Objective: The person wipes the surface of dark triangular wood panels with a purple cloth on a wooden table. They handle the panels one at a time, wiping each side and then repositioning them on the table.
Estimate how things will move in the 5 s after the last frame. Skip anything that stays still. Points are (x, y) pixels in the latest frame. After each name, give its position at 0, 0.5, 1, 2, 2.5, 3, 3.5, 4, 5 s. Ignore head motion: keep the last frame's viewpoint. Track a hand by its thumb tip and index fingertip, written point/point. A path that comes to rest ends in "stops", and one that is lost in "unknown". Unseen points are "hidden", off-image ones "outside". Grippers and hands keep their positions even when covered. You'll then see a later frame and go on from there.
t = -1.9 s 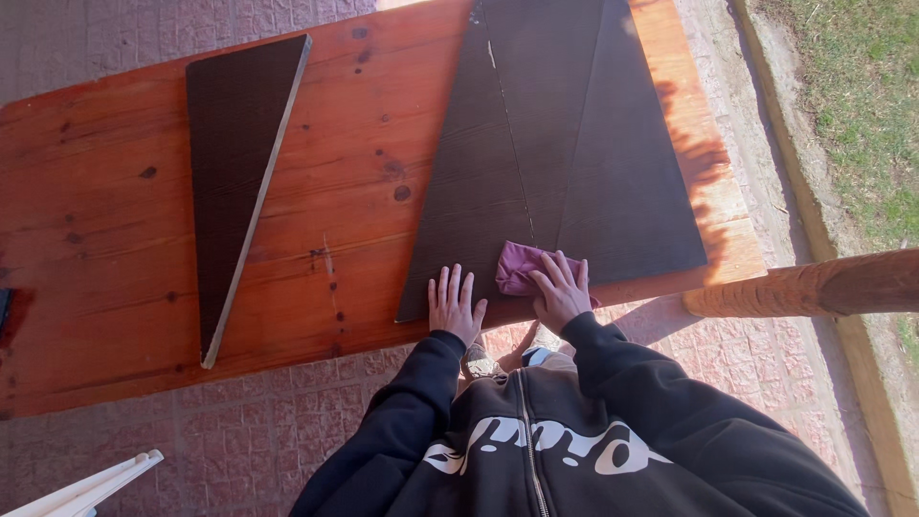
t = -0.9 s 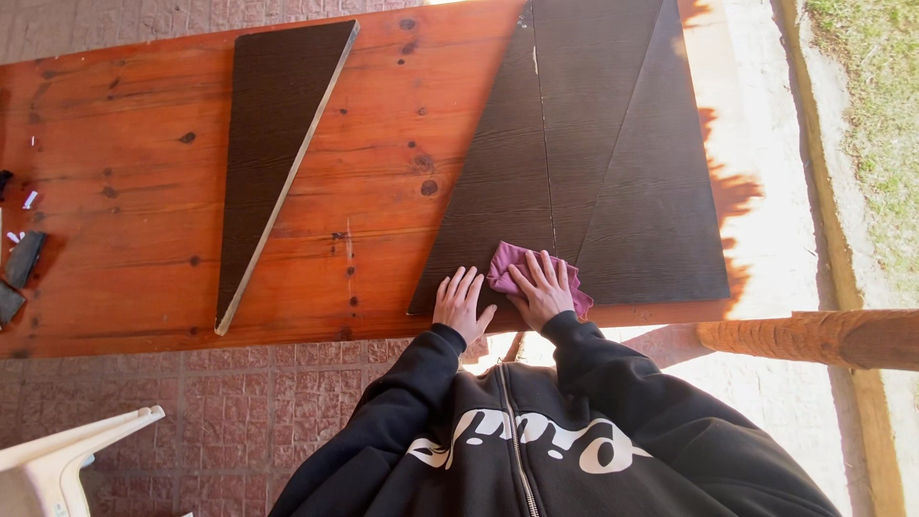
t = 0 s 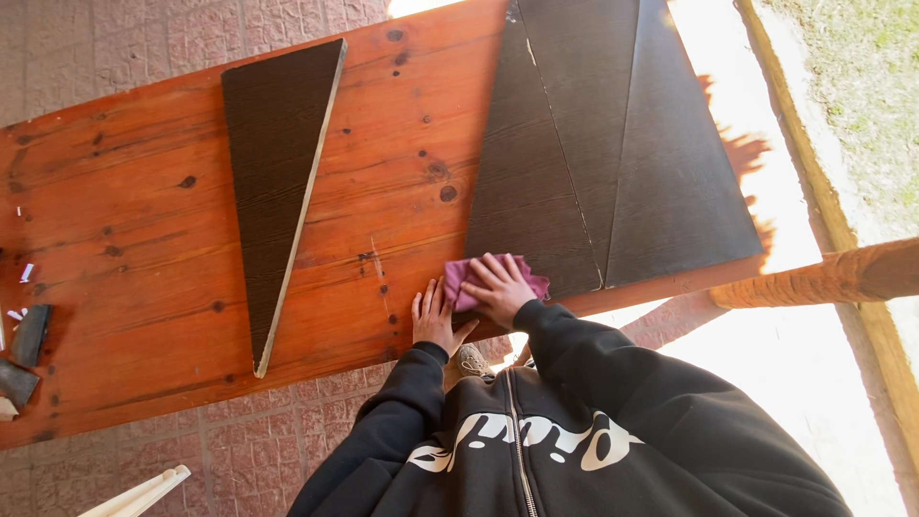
purple cloth: (488, 281) (499, 284) (482, 301) (503, 280) (489, 283) (498, 254) (526, 252) (514, 264) (556, 244)
left hand: (480, 322)/(454, 284) (477, 319)/(455, 286) (471, 322)/(455, 289) (477, 316)/(454, 289) (480, 316)/(454, 291) (476, 297)/(449, 274) (487, 296)/(459, 266) stops
right hand: (474, 307)/(464, 282) (493, 309)/(474, 294) (480, 330)/(459, 315) (490, 307)/(475, 291) (478, 312)/(463, 291) (482, 280)/(474, 253) (505, 278)/(499, 252) (500, 292)/(488, 266) (534, 266)/(529, 241)

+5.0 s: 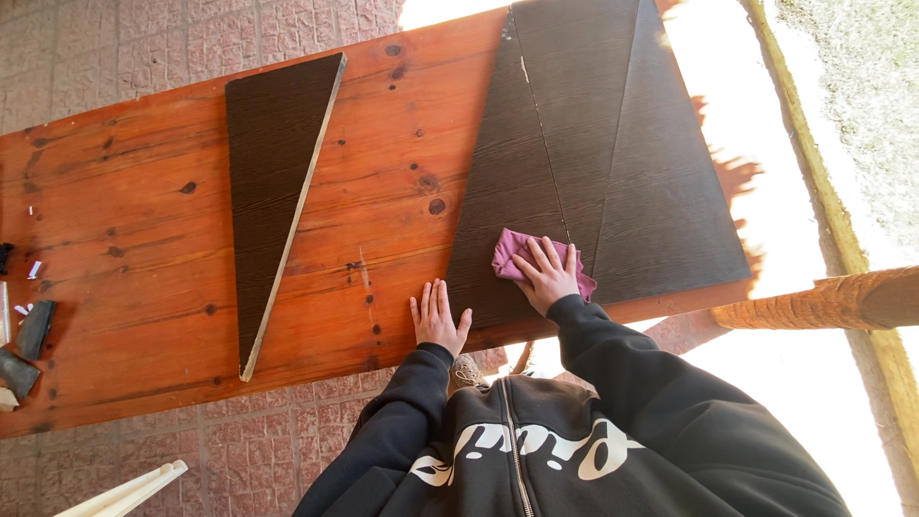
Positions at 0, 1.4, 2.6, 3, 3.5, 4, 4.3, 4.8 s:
purple cloth: (538, 263) (544, 266) (526, 251) (527, 236) (518, 250) (494, 256) (516, 246) (494, 254)
right hand: (516, 284)/(512, 259) (523, 293)/(516, 261) (509, 280)/(500, 251) (506, 260)/(503, 231) (504, 279)/(492, 252) (486, 283)/(469, 257) (506, 275)/(488, 250) (487, 283)/(469, 258)

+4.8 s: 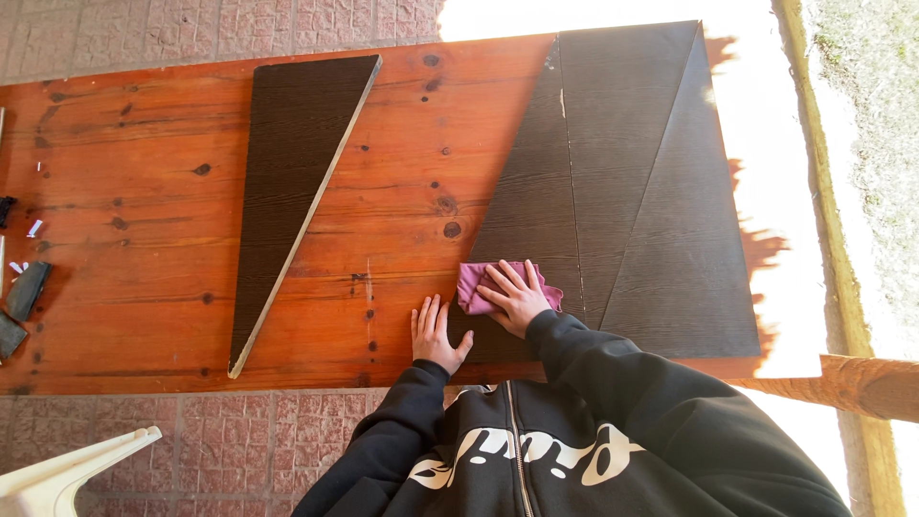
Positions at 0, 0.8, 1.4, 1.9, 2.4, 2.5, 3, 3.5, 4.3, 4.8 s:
purple cloth: (504, 287) (485, 296) (482, 290) (500, 298) (483, 308) (487, 309) (493, 281) (517, 289) (489, 297) (494, 279)
right hand: (492, 314)/(479, 287) (479, 322)/(462, 299) (471, 316)/(456, 293) (494, 326)/(475, 306) (480, 335)/(461, 318) (485, 336)/(466, 320) (481, 309)/(468, 284) (506, 319)/(490, 296) (481, 323)/(463, 302) (477, 304)/(466, 280)

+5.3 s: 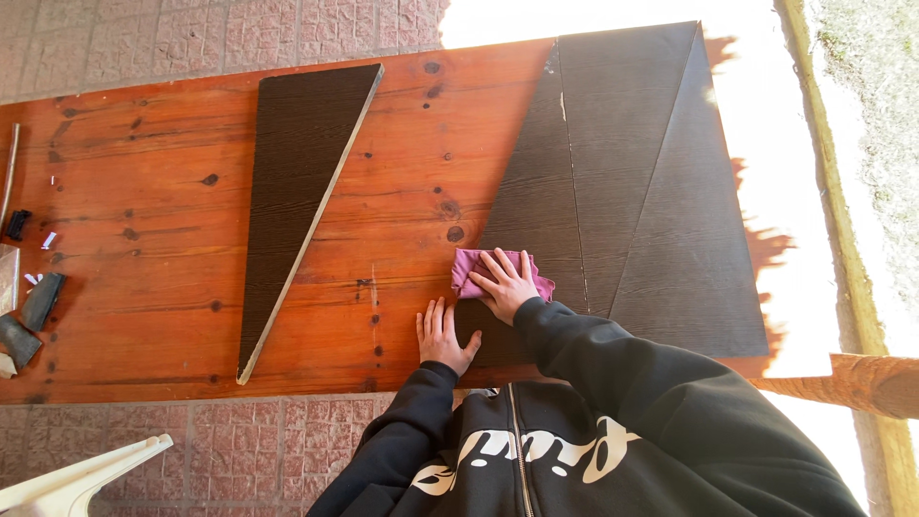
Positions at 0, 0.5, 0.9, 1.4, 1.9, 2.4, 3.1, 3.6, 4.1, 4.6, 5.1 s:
purple cloth: (498, 274) (516, 270) (499, 281) (509, 281) (523, 266) (553, 262) (556, 252) (547, 271) (533, 246) (553, 249) (537, 263)
left hand: (481, 333)/(454, 305) (480, 334)/(454, 305) (480, 333)/(452, 304) (492, 314)/(462, 280) (492, 312)/(474, 277) stops
right hand: (482, 300)/(471, 276) (501, 297)/(487, 273) (484, 305)/(472, 280) (495, 306)/(481, 281) (506, 288)/(499, 263) (533, 287)/(527, 259) (534, 275)/(530, 247) (528, 293)/(519, 266) (513, 268)/(508, 241) (534, 276)/(524, 247) (524, 288)/(511, 262)

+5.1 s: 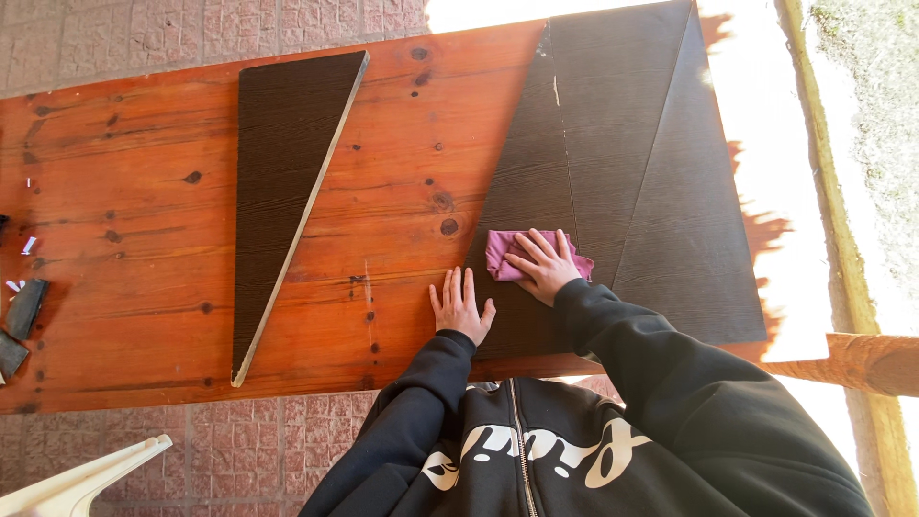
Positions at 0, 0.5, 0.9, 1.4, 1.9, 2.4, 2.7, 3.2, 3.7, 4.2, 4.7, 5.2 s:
purple cloth: (533, 256) (528, 234) (518, 261) (499, 228) (510, 241) (505, 228) (534, 222) (513, 216) (522, 197) (531, 213) (533, 211) (533, 195)
right hand: (520, 281)/(507, 255) (506, 254)/(503, 227) (499, 284)/(493, 257) (477, 251)/(473, 225) (495, 270)/(482, 244) (489, 251)/(480, 222) (515, 243)/(508, 216) (496, 238)/(487, 210) (502, 221)/(495, 193) (512, 235)/(504, 207) (515, 234)/(506, 205) (511, 216)/(509, 186)

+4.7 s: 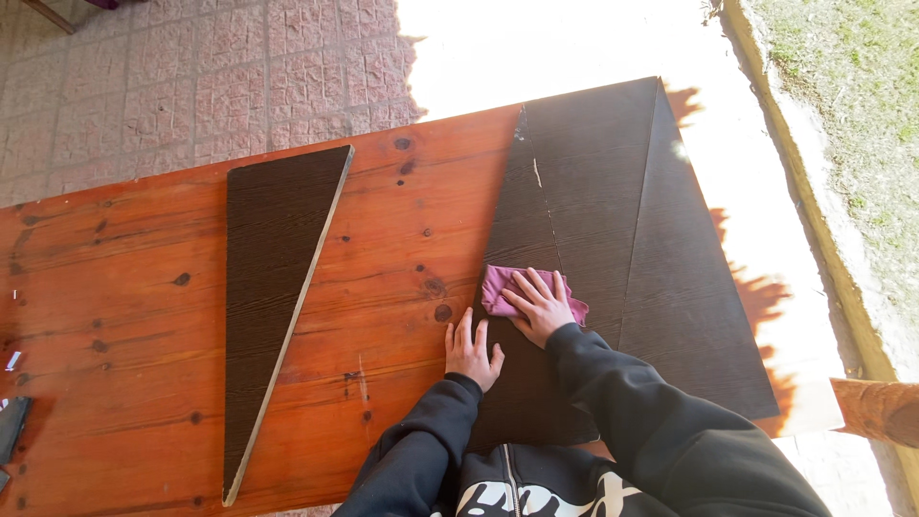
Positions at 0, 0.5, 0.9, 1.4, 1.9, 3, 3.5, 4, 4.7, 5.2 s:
purple cloth: (528, 294) (527, 278) (521, 273) (507, 295) (509, 274) (524, 280) (505, 272) (525, 259) (536, 257) (524, 265)
left hand: (495, 347)/(485, 319) (496, 347)/(486, 320) (497, 348)/(487, 321) (496, 347)/(485, 319) (497, 347)/(486, 320) (497, 346)/(486, 319) (498, 347)/(487, 320) (497, 345)/(486, 317) (507, 308)/(489, 276) (507, 310)/(489, 278)
right hand: (513, 318)/(501, 290) (507, 299)/(502, 270) (504, 299)/(494, 270) (491, 319)/(479, 292) (489, 295)/(485, 267) (506, 306)/(496, 277) (485, 294)/(479, 266) (503, 281)/(499, 253) (517, 280)/(510, 253) (507, 286)/(499, 261)

